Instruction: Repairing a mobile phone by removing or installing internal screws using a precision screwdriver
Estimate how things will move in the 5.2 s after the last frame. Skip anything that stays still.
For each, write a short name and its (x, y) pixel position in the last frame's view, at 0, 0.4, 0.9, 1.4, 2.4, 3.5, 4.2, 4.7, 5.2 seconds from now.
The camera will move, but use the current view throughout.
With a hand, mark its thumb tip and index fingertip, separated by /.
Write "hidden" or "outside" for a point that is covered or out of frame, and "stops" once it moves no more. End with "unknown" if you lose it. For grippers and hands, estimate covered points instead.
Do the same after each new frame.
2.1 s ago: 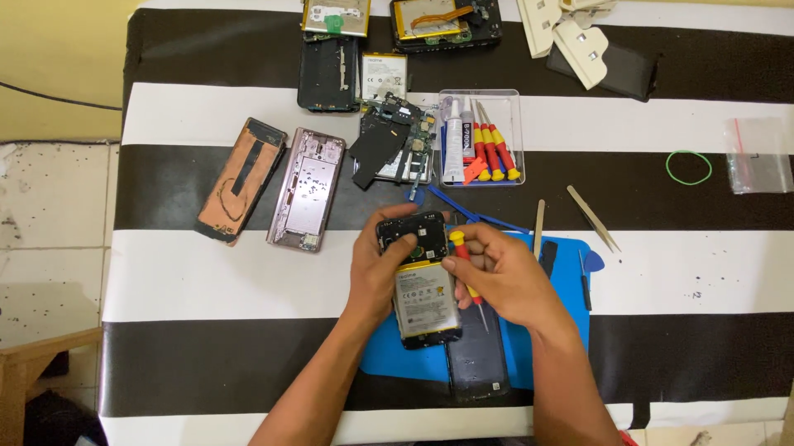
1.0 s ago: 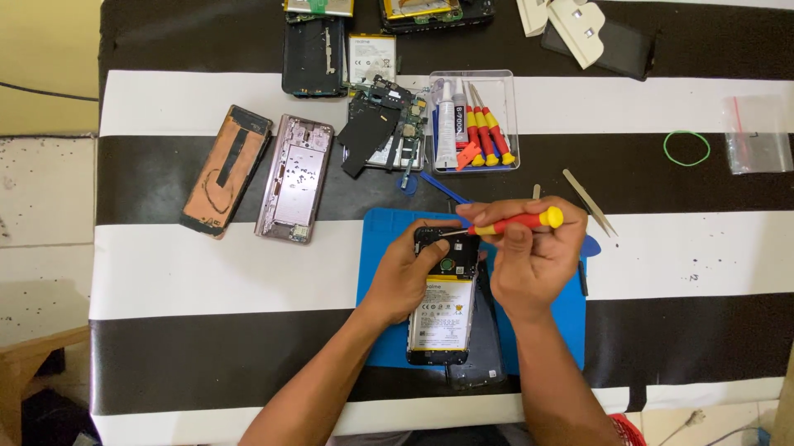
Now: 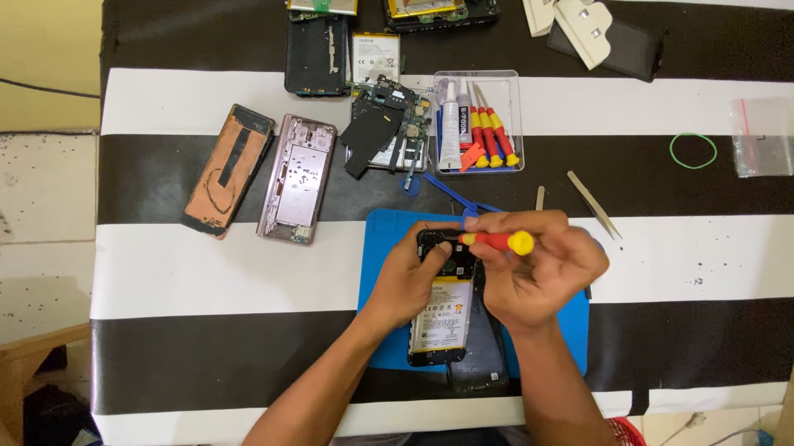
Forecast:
red and yellow precision screwdriver: (491, 240) (480, 232) (482, 240) (485, 242) (499, 249) (493, 236) (495, 241) (482, 257) (469, 263)
left hand: (446, 244)/(458, 229) (442, 242)/(453, 225) (440, 240)/(452, 226) (447, 245)/(459, 234) (450, 251)/(464, 233) (450, 248)/(460, 229) (443, 246)/(453, 226) (440, 241)/(449, 220) (437, 238)/(443, 215)
right hand: (479, 243)/(552, 220) (487, 243)/(508, 226) (484, 248)/(496, 237) (473, 251)/(498, 234) (482, 262)/(526, 243) (478, 245)/(542, 220) (462, 251)/(554, 225) (462, 261)/(504, 271) (455, 277)/(471, 282)

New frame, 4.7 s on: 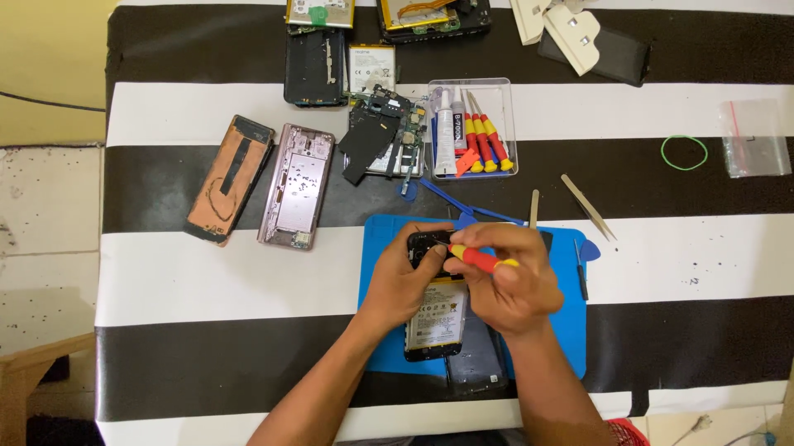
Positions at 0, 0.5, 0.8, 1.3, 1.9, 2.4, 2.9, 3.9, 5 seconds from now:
opened black phone with exposed battery: (437, 295) (434, 294) (432, 294) (432, 293) (431, 291) (431, 290) (430, 290) (384, 242) (391, 249)
red and yellow precision screwdriver: (476, 258) (464, 264) (471, 260) (480, 254) (482, 253) (479, 250) (482, 247) (453, 302) (545, 237)
left hand: (438, 245)/(446, 224) (435, 242)/(440, 219) (433, 243)/(440, 220) (433, 242)/(440, 221) (432, 242)/(440, 221) (431, 242)/(438, 220) (431, 243)/(437, 221) (472, 243)/(474, 221) (403, 197)/(412, 174)
right hand: (458, 263)/(497, 271) (451, 278)/(465, 282) (461, 261)/(481, 273) (449, 271)/(518, 261) (452, 264)/(519, 260) (466, 260)/(521, 237) (470, 248)/(529, 227) (470, 227)/(454, 215) (536, 244)/(535, 199)

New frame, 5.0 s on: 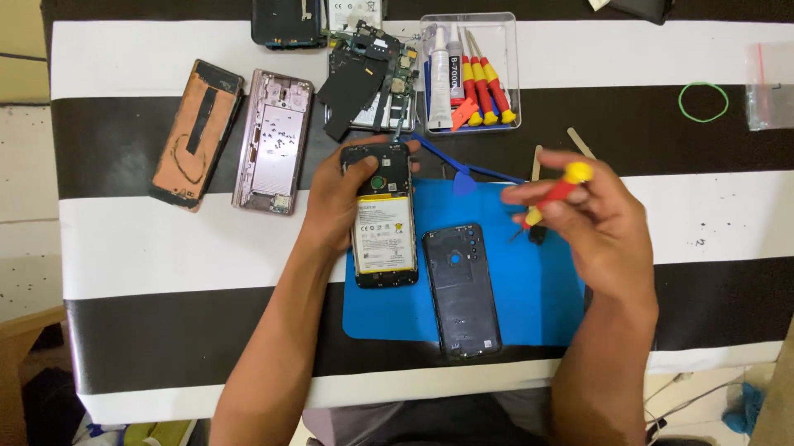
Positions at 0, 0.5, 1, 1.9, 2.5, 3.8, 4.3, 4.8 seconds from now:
opened black phone with exposed battery: (381, 214) (389, 222) (393, 222) (394, 221) (392, 210) (390, 177) stops
red and yellow precision screwdriver: (551, 199) (529, 227) (528, 227) (519, 231) (473, 266) (512, 289) (505, 289) (520, 284)
left hand: (393, 156)/(403, 129) (395, 178)/(411, 139) (429, 189)/(419, 141) (382, 203)/(415, 126) (373, 187)/(392, 121) (384, 178)/(396, 137) stops
right hand: (540, 207)/(541, 156) (536, 225)/(542, 197) (517, 233)/(574, 186) (509, 234)/(559, 198) (473, 263)/(484, 220) (492, 305)/(546, 249) (483, 303)/(533, 251) (497, 291)/(558, 249)

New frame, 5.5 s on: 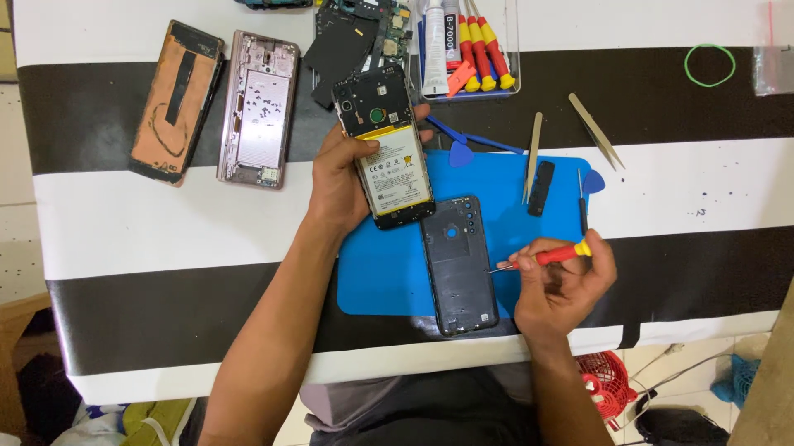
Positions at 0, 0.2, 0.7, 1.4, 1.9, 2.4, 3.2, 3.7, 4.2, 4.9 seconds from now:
opened black phone with exposed battery: (385, 147) (384, 148) (385, 149) (441, 207) (447, 219) (447, 221) (444, 221) stops
red and yellow precision screwdriver: (546, 258) (541, 257) (546, 261) (544, 112) (528, 114) (527, 111) (521, 113) (519, 115) stops
left hand: (383, 147)/(395, 101) (382, 148)/(396, 100) (383, 150)/(396, 102) (443, 208)/(445, 126) (448, 201)/(455, 146) (452, 201)/(455, 149) (449, 201)/(452, 150) stops
right hand: (522, 253)/(596, 228) (517, 256)/(586, 229) (523, 258)/(592, 235) (519, 107)/(621, 63) (506, 103)/(597, 66) (505, 102)/(590, 64) (499, 104)/(575, 69) (498, 105)/(569, 70) (494, 107)/(563, 71) (496, 108)/(563, 76)

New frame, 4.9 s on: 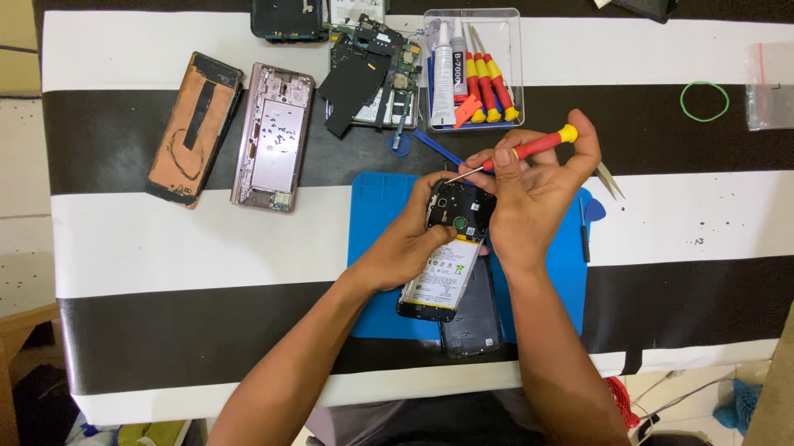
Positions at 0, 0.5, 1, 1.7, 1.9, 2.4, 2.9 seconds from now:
opened black phone with exposed battery: (447, 251) (443, 254) (437, 252) (438, 258) (438, 256) (437, 259) (435, 267)
red and yellow precision screwdriver: (520, 152) (522, 158) (489, 188) (493, 186) (506, 184) (491, 176) (491, 181)
left hand: (452, 229)/(457, 181) (450, 227)/(452, 179) (442, 226)/(449, 172) (442, 231)/(451, 175) (443, 230)/(452, 172) (442, 234)/(451, 179) (439, 238)/(450, 185)
right hand: (503, 144)/(567, 115) (500, 150)/(581, 125) (483, 194)/(542, 178) (487, 193)/(540, 172) (481, 197)/(559, 176) (486, 187)/(533, 156) (480, 186)/(527, 160)

